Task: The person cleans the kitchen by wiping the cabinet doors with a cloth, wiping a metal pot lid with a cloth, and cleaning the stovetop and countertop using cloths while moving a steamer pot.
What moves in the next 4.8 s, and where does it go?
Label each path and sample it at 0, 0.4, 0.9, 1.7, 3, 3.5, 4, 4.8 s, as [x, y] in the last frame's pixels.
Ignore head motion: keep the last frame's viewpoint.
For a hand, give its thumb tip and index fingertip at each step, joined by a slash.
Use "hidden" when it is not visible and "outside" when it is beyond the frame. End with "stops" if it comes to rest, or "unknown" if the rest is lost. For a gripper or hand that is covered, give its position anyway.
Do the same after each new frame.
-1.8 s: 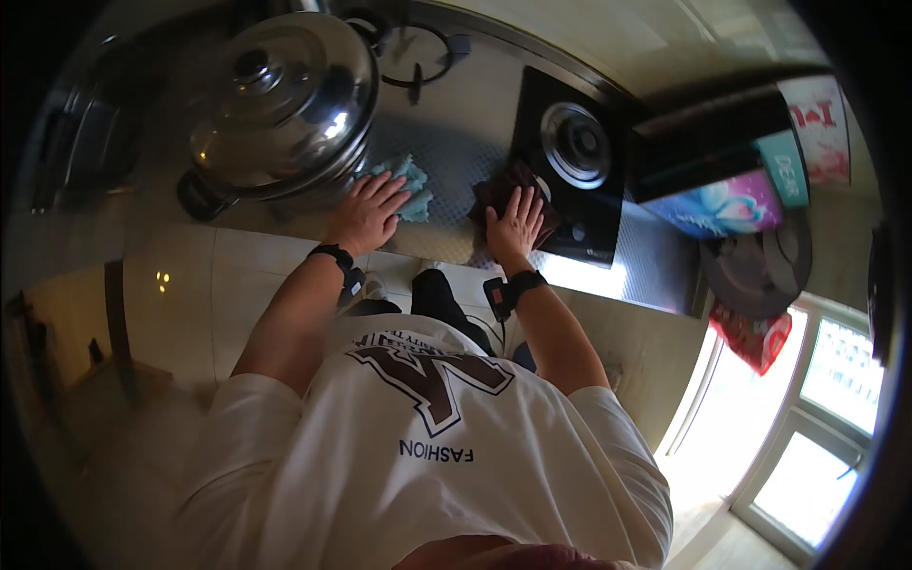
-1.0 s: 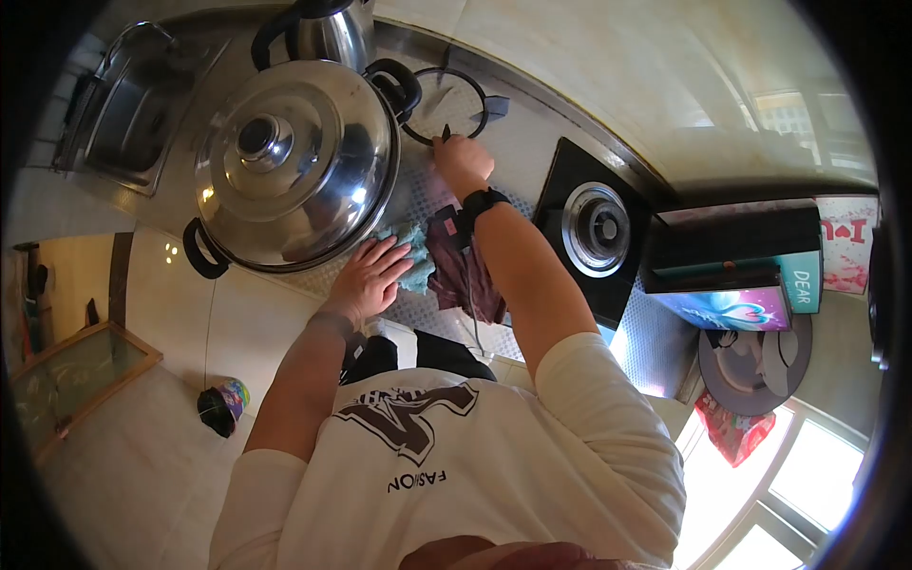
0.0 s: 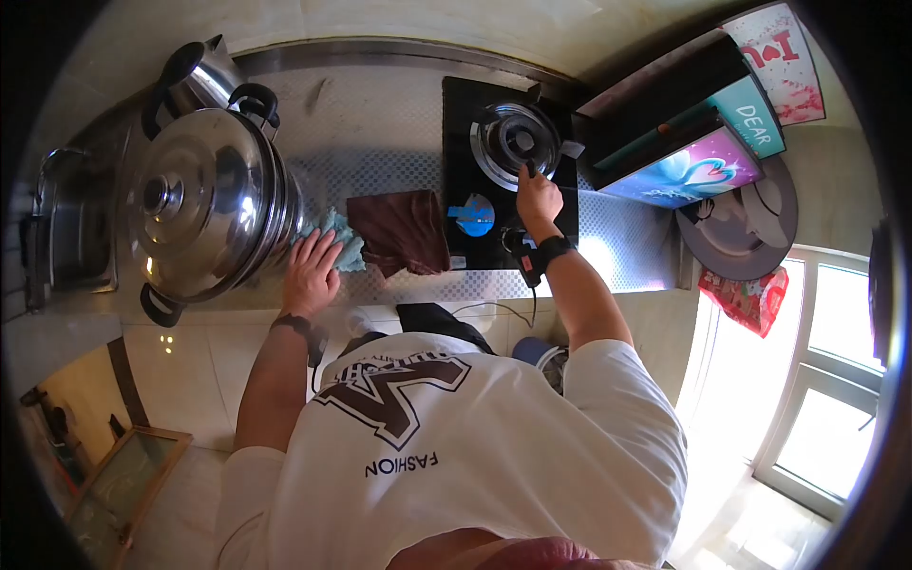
black burner pot support ring: [523, 141] [520, 141] [517, 142] [496, 157] stops
steel steamer pot: [228, 209] [228, 209] [228, 209] [228, 209] [309, 148] [494, 115] [576, 127] [562, 123]
domed steel pot lid: [192, 204] [192, 204] [192, 204] [192, 204] [292, 130] [524, 73] [601, 93] [597, 102]
right hand: [522, 166]/[530, 183] [521, 172]/[528, 188] [519, 176]/[530, 190] [389, 159]/[392, 160] [410, 139]/[406, 142] [611, 170]/[600, 178] [657, 184]/[651, 191] [646, 180]/[639, 184]

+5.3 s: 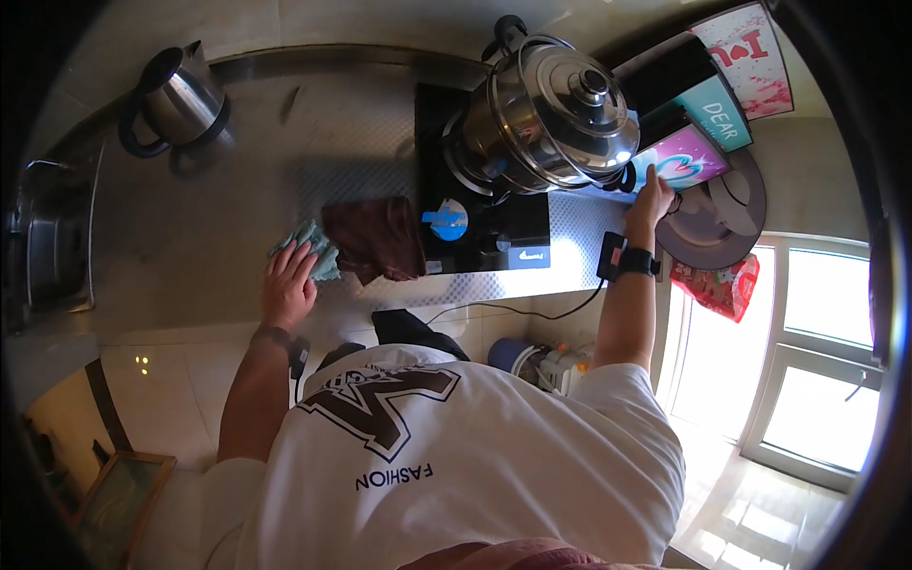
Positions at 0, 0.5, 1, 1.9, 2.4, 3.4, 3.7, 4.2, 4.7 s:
right hand: [647, 161]/[646, 168] [575, 84]/[601, 71] [595, 86]/[611, 76] [613, 82]/[626, 84] [637, 105]/[658, 109] [632, 155]/[624, 168] [638, 155]/[626, 166] [637, 124]/[660, 115] [607, 90]/[619, 76]

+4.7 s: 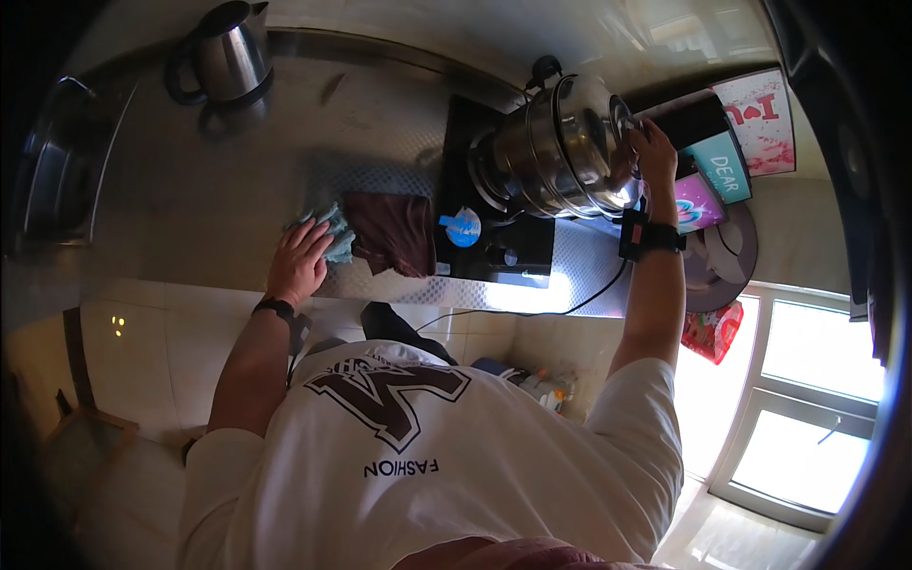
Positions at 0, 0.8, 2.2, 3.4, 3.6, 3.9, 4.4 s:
domed steel pot lid: [598, 142] [602, 139] [608, 145] [594, 141] [605, 138] [633, 131] [602, 140]
right hand: [630, 132]/[642, 120] [630, 130]/[643, 119] [649, 154]/[677, 139] [622, 135]/[627, 134] [641, 134]/[642, 132] [669, 122]/[678, 119] [637, 126]/[649, 121]

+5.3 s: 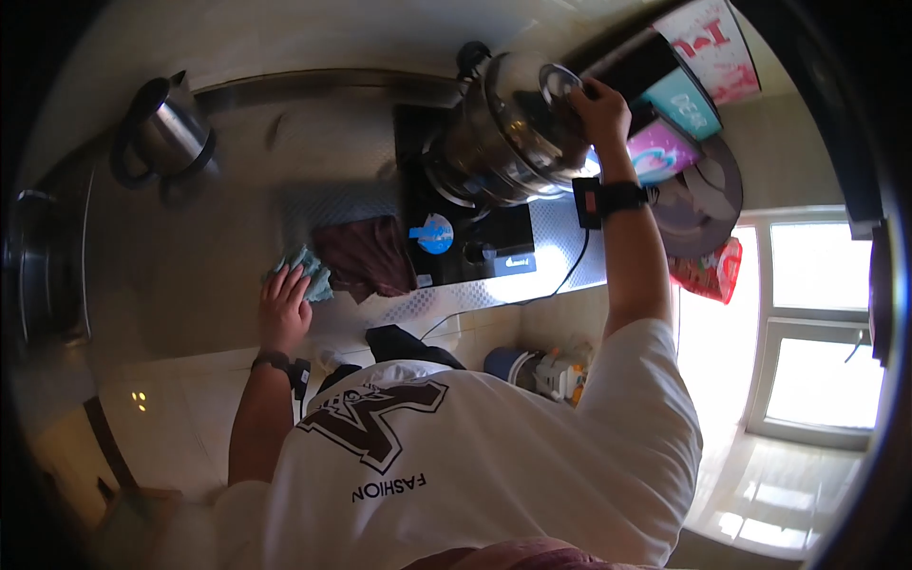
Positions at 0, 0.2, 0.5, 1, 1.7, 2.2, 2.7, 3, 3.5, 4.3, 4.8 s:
steel steamer pot: [504, 137] [504, 137] [504, 137] [509, 135] [514, 136] [519, 135] [519, 135] [519, 135] [526, 135] [523, 135] [532, 140]
domed steel pot lid: [542, 111] [549, 115] [550, 112] [550, 112] [550, 112] [550, 110] [548, 112] [548, 112] [548, 112] [578, 103] [556, 114]
light teal cloth: [308, 274] [307, 272] [307, 270] [307, 272] [307, 271] [308, 271] [312, 274] [315, 275] [359, 274] [471, 273] [471, 273]
right hand: [570, 90]/[584, 80] [584, 100]/[605, 80] [623, 162]/[621, 184] [589, 172]/[556, 164] [605, 165]/[590, 172] [507, 149]/[525, 106] [630, 173]/[633, 168] [639, 186]/[634, 178] [609, 135]/[603, 126] [598, 138]/[590, 129] [608, 137]/[596, 127]

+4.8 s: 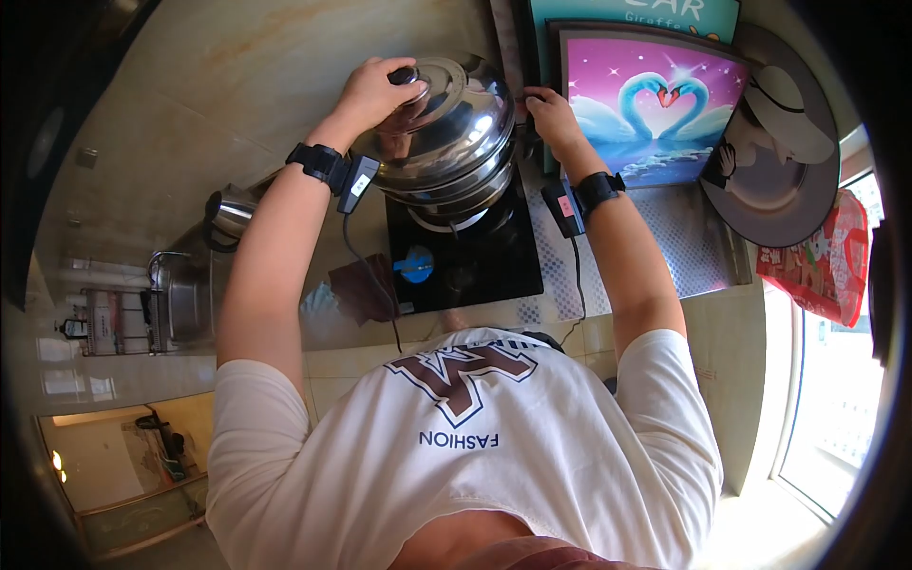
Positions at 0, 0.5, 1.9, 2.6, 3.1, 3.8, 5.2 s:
domed steel pot lid: [430, 114] [434, 118] [435, 117] [436, 117] [424, 118] [420, 120] [403, 130]
left hand: [423, 87]/[410, 65] [423, 90]/[407, 68] [423, 89]/[413, 65] [422, 89]/[415, 62] [373, 90]/[349, 62] [343, 157]/[349, 158] [389, 306]/[376, 286]
right hand: [532, 98]/[524, 93] [526, 95]/[519, 90] [529, 95]/[521, 91] [528, 94]/[522, 91] [523, 101]/[541, 87] [520, 116]/[520, 104] [572, 275]/[577, 239]

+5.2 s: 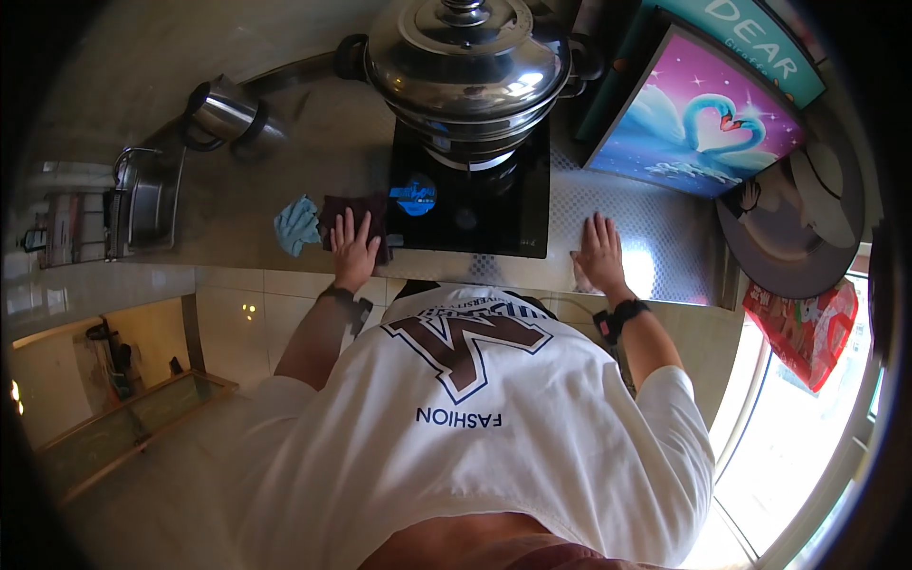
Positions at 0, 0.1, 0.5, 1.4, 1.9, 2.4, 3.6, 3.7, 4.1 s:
dark brown cloth: [353, 222] [356, 225] [404, 207] [533, 206] [392, 207] [424, 173] [320, 277] [330, 252] [338, 239]
light teal cloth: [296, 225] [296, 225] [296, 225] [296, 225] [296, 225] [296, 225] [296, 225] [298, 225] [244, 228]
left hand: [375, 236]/[366, 211] [369, 235]/[363, 215] [436, 230]/[443, 207] [524, 231]/[542, 212] [406, 240]/[411, 217] [428, 199]/[436, 181] [285, 268]/[290, 258] [288, 253]/[287, 238] [245, 243]/[238, 231]

